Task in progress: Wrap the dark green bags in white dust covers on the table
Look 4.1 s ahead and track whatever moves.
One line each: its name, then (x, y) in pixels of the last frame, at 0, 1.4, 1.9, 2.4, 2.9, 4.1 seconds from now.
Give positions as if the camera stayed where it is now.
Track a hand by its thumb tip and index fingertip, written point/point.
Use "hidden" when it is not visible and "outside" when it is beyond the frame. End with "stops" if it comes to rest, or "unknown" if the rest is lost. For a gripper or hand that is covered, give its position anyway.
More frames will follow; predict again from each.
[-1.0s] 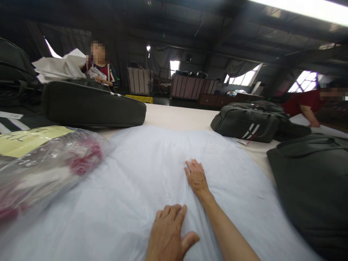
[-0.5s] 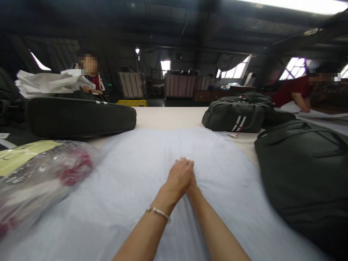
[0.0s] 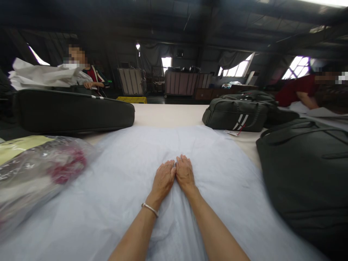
piece of clear tape: hidden hidden outside (279, 246) (175, 154) (183, 157)

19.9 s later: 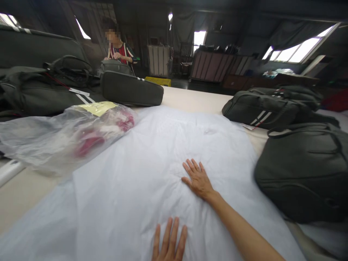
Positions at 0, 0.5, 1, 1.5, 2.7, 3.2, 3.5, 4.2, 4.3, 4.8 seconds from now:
white dust cover: (174, 181) (174, 181) (162, 244) (160, 241) (163, 244) (169, 231) (165, 238) outside (164, 244) (164, 254)
left hand: (184, 249)/(186, 229) outside unknown
right hand: (183, 177)/(183, 163) outside outside outside outside outside outside outside outside outside

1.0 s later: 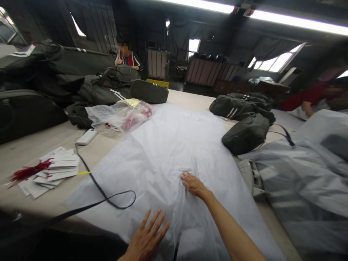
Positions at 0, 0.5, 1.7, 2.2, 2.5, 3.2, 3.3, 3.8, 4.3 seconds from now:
white dust cover: (174, 170) (173, 169) (176, 167) (177, 165) (176, 165) (175, 172) (175, 171) (176, 171) (176, 177)
left hand: (153, 231)/(170, 223) (148, 238)/(154, 241) (112, 236)/(112, 231) outside/(179, 255) outside (182, 256)/(184, 252) unknown
right hand: (183, 183)/(181, 177) (181, 187)/(181, 176) (186, 182)/(181, 176) (179, 184)/(179, 174) (176, 174)/(177, 169) (174, 160)/(175, 159) (173, 160)/(175, 159) (183, 184)/(178, 183) (189, 198)/(178, 193)

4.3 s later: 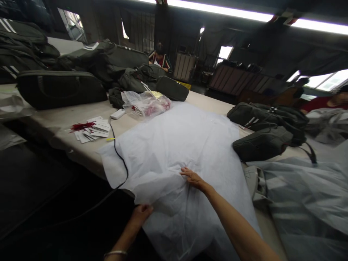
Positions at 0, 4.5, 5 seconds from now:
white dust cover: (179, 165) (171, 159) (176, 151)
right hand: (187, 180)/(179, 174) (221, 234)/(222, 245) (175, 181)/(180, 169)

